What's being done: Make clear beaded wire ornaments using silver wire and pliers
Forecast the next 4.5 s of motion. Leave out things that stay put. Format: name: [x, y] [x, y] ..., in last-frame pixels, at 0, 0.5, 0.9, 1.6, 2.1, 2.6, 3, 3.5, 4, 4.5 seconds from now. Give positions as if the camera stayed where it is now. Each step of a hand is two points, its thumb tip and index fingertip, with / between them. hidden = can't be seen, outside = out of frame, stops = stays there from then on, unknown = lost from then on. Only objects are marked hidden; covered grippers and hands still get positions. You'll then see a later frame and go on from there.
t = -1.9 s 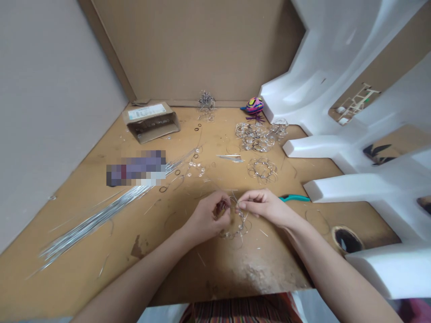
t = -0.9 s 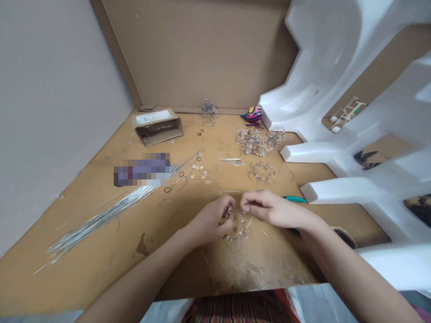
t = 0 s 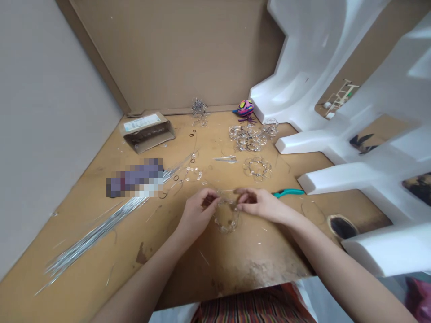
clear beaded wire ring: [227, 214] [232, 210] [236, 211] [236, 215] [237, 212] [239, 214] [239, 216] [239, 214] stops
left hand: [221, 200]/[219, 202] [221, 201]/[220, 202] [226, 205]/[226, 205] [226, 211]/[229, 213] [229, 209]/[233, 204] [230, 211]/[230, 219] [227, 212]/[227, 219] [230, 209]/[229, 215] [226, 206]/[228, 205] [223, 206]/[226, 207]
right hand: [238, 205]/[235, 195] [238, 202]/[239, 197] [237, 203]/[237, 203] [239, 209]/[237, 209] [242, 205]/[236, 204] [242, 208]/[233, 204] [242, 209]/[232, 205] [243, 208]/[235, 206] [245, 208]/[237, 205] [247, 207]/[238, 204]

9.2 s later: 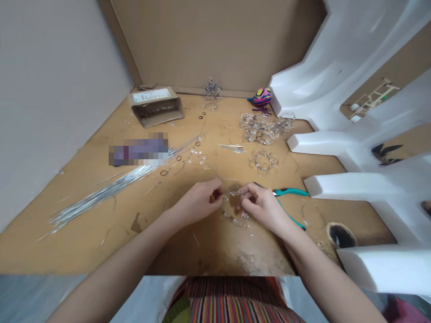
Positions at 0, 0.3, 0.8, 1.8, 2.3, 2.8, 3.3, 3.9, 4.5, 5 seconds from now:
clear beaded wire ring: [235, 208] [235, 207] [235, 205] [234, 209] [234, 210] [231, 206] [230, 210] [222, 213] [217, 219] [215, 225]
teal-handled needle-nose pliers: [278, 195] [278, 195] [278, 195] [278, 195] [278, 195] [278, 195] [278, 195] [278, 195] [275, 198] [286, 186]
left hand: [221, 197]/[221, 199] [220, 198]/[222, 201] [222, 193]/[223, 196] [224, 189]/[221, 191] [229, 194]/[224, 193] [228, 186]/[230, 192] [228, 185]/[228, 194] [226, 184]/[226, 198] [228, 190]/[228, 204] [224, 188]/[226, 202]
right hand: [244, 200]/[238, 198] [243, 200]/[238, 198] [243, 197]/[238, 197] [243, 199]/[237, 199] [238, 200]/[233, 199] [237, 198]/[233, 200] [234, 198]/[233, 202] [231, 202]/[230, 203] [281, 218]/[281, 190] [296, 200]/[290, 197]

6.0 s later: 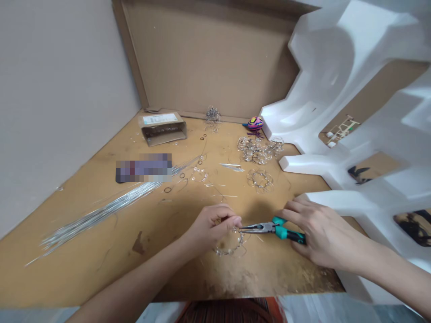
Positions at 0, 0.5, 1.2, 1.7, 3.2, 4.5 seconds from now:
clear beaded wire ring: [228, 240] [228, 240] [228, 240] [228, 241] [234, 218] [234, 222]
teal-handled needle-nose pliers: [276, 229] [276, 230] [278, 233] [276, 234] [287, 221] [267, 219]
left hand: [239, 218]/[241, 229] [239, 219]/[241, 231] [238, 213]/[239, 226] [241, 216]/[241, 230] [231, 208]/[231, 216] [232, 207]/[230, 220]
right hand: [294, 235]/[282, 227] [295, 237]/[285, 230] [304, 245]/[298, 245] [304, 243]/[298, 242] [301, 232]/[289, 219] [278, 223]/[273, 209]

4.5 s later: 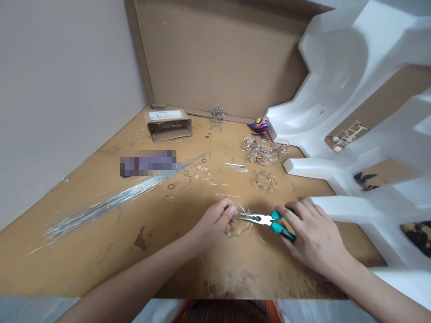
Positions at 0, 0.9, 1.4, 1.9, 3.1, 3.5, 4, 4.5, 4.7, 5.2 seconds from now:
teal-handled needle-nose pliers: [271, 221] [272, 219] [278, 221] [276, 220] [278, 224] [281, 228] [280, 225] [289, 210] stops
left hand: [236, 206]/[234, 220] [237, 206]/[235, 217] [242, 211]/[238, 217] [241, 210]/[237, 217] [242, 213]/[238, 220] [240, 209]/[236, 217] [235, 204]/[230, 210] [242, 209]/[242, 216] [240, 208]/[241, 211] [234, 211]/[234, 206]
right hand: [282, 225]/[277, 211] [281, 223]/[280, 213] [286, 225]/[287, 214] [285, 225]/[285, 212] [286, 229]/[288, 217] [291, 234]/[291, 220] [280, 233]/[282, 219] [267, 219]/[259, 207] [256, 212]/[251, 214] [257, 210]/[252, 213]

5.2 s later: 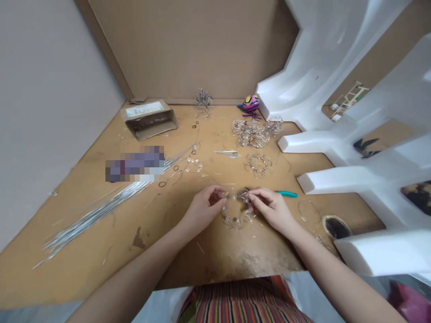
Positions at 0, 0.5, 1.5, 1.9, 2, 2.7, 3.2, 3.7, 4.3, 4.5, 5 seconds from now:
clear beaded wire ring: [237, 210] [235, 212] [233, 218] [235, 214] [235, 215] [234, 213] [234, 217] [233, 217] [236, 218] stops
left hand: [226, 200]/[227, 194] [227, 202]/[226, 198] [228, 206]/[231, 208] [227, 204]/[231, 206] [227, 203]/[230, 205] [214, 204]/[229, 193] [224, 212]/[240, 204] [219, 202]/[228, 196] [212, 190]/[217, 189] [214, 191]/[217, 191] [221, 194]/[222, 197]
right hand: [249, 196]/[246, 199] [247, 198]/[245, 203] [242, 205]/[236, 203] [236, 230]/[235, 192] [234, 239]/[234, 189] [229, 229]/[238, 183] [230, 232]/[234, 190] [234, 232]/[237, 187] [264, 197]/[253, 192] [269, 196]/[258, 196] [264, 196]/[254, 196]

